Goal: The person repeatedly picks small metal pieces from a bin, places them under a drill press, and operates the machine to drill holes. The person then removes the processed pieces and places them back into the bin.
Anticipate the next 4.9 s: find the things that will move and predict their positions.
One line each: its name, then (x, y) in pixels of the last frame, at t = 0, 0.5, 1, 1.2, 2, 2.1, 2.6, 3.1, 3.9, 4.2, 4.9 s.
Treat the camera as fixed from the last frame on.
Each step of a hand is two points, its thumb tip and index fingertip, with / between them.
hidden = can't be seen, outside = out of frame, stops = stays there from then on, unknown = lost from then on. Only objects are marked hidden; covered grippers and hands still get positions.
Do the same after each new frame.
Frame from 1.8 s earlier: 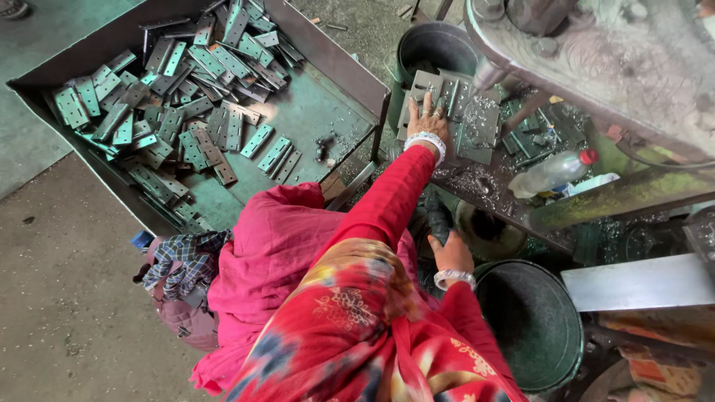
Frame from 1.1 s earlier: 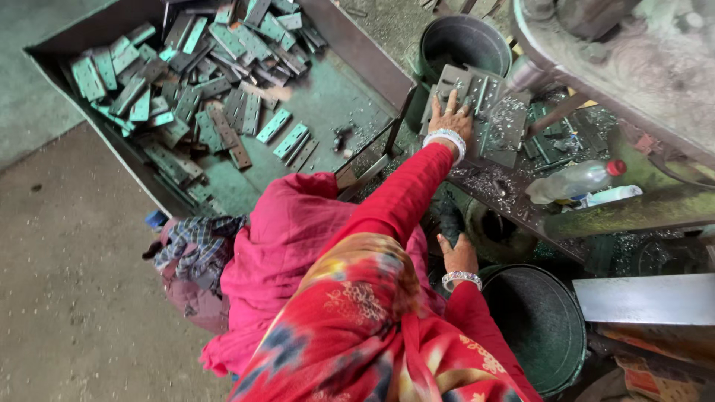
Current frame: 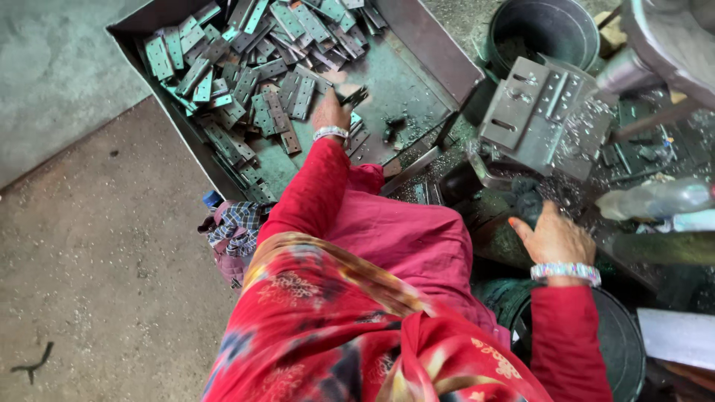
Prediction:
cloth-wrapped drill press lever: (530, 201) (548, 205) (510, 222) (498, 235) (496, 230) (497, 230) (505, 227) (504, 231) (542, 231) (541, 224) (503, 221)
metal hinge: (353, 98) (537, 144) (543, 137) (547, 133) (554, 107) (558, 109) (556, 97) (561, 98) (556, 121) (537, 143) (542, 122)
left hand: (350, 107)/(339, 100) (528, 172)/(531, 158) (533, 154)/(526, 138) (528, 166)/(520, 146) (539, 139)/(532, 122) (534, 139)/(532, 119) (535, 131)/(538, 114) (540, 134)/(536, 121) (555, 164)/(549, 159) (522, 173)/(515, 162) (527, 152)/(528, 137)
right hand: (511, 222)/(546, 213) (514, 228)/(541, 220) (498, 242)/(523, 235) (482, 250)/(507, 250) (488, 243)/(507, 247) (484, 248)/(502, 256) (495, 247)/(517, 250) (491, 250)/(517, 251) (549, 222)/(557, 225) (545, 220)/(556, 221) (492, 245)/(511, 250)

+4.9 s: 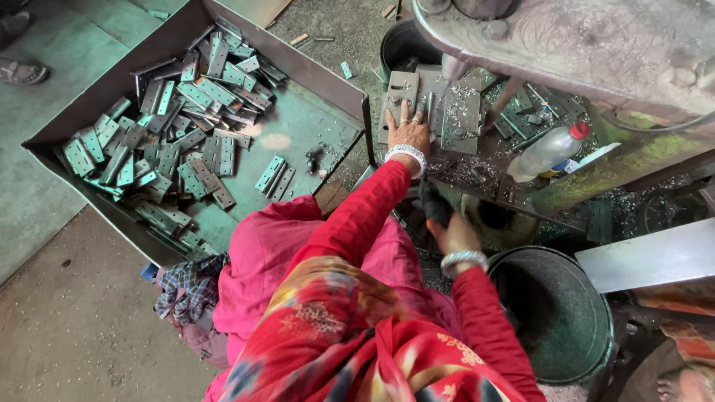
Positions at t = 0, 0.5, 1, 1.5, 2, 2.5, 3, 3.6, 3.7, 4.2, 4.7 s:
cloth-wrapped drill press lever: (436, 204) (435, 217) (430, 216) (437, 197) (437, 197) (437, 197) (437, 197) (438, 205) (437, 206) (427, 221) (433, 221)
metal hinge: (430, 113) (433, 102) (432, 90) stops
metal hinge: (270, 174) (270, 174) (270, 174) (270, 174) (272, 160) (433, 165) (446, 189) (427, 147) (427, 146) (421, 126) (428, 117)
left hand: (425, 139)/(424, 127) (432, 130)/(425, 120) (434, 129)/(431, 105) (288, 162)/(286, 159) (275, 166)/(269, 162) (439, 165)/(430, 147) (434, 174)/(433, 163) (418, 167)/(417, 159) (426, 172)/(417, 166) (423, 149)/(419, 133) (425, 146)/(422, 129)
right hand: (431, 226)/(451, 227) (426, 231)/(446, 231) (426, 232)/(445, 232) (443, 175)/(452, 174) (434, 164)/(443, 164) (428, 187)/(448, 163) (450, 193)/(448, 183) (431, 216)/(456, 205) (426, 217)/(451, 207) (418, 241)/(439, 240) (421, 239)/(440, 241)

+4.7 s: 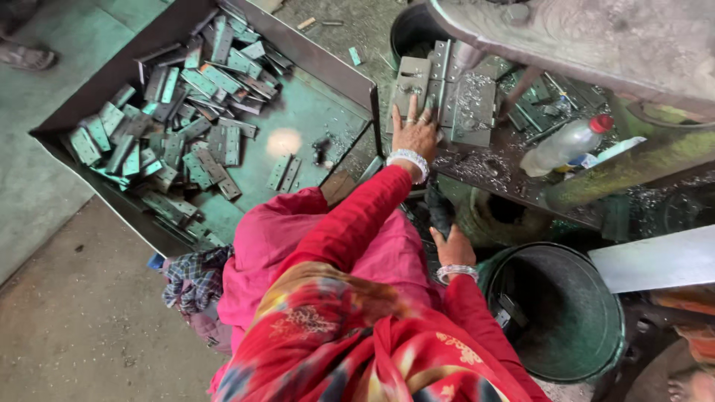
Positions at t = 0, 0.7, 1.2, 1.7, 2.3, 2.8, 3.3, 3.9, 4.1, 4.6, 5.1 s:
cloth-wrapped drill press lever: (441, 210) (440, 199) (449, 186) (452, 190) (448, 186) (447, 193) (445, 194) (438, 201) (447, 207) (437, 180) (437, 180)
metal hinge: (441, 102) (438, 81) (438, 107) (449, 93) (438, 110) (438, 102) (441, 86) (442, 65) (441, 77) stops
metal hinge: (285, 172) (285, 172) (285, 172) (285, 172) (285, 172) (285, 172) (285, 172) (285, 172) (285, 172) (289, 163) (293, 151)
left hand: (436, 132)/(433, 114) (432, 120)/(429, 109) (436, 145)/(424, 132) (459, 113)/(459, 107) (438, 131)/(433, 117) (436, 128)/(434, 117) (437, 118)/(432, 107) (445, 101)/(440, 85) (405, 113)/(400, 101) (296, 173)/(274, 170) (304, 156)/(288, 152)
right hand: (429, 228)/(448, 231) (433, 221)/(454, 224) (452, 190)/(466, 182) (454, 179)/(465, 179) (446, 190)/(463, 181) (439, 218)/(461, 217) (438, 219)/(458, 218) (434, 220)/(452, 222) (440, 216)/(459, 211) (456, 161)/(466, 158) (454, 169)/(464, 167)

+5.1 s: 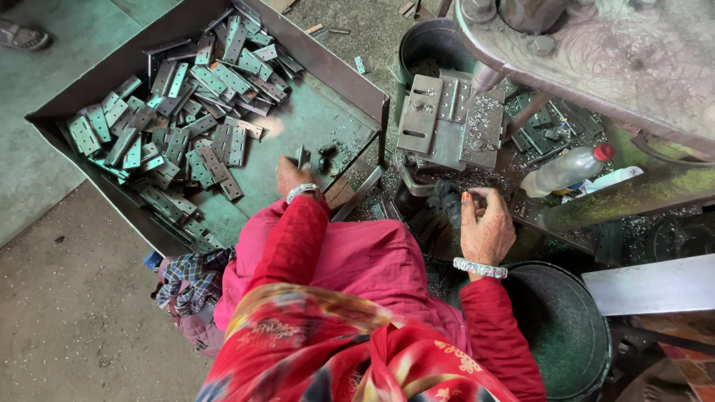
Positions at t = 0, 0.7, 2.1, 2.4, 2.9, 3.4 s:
cloth-wrapped drill press lever: (447, 201) (457, 213) (443, 220) (441, 229) (451, 210) (453, 210)
metal hinge: (301, 160) (449, 144) (452, 117) (457, 106) (446, 160) (449, 148)
left hand: (309, 165)/(293, 160) (439, 165)/(435, 160) (443, 139)/(447, 115) (442, 125)/(445, 114) (426, 170)/(431, 158) (451, 150)/(445, 135)
right hand: (464, 193)/(473, 191) (450, 213)/(468, 205) (436, 240)/(451, 244) (428, 247)/(446, 251) (456, 203)/(467, 199) (458, 204)/(466, 202)

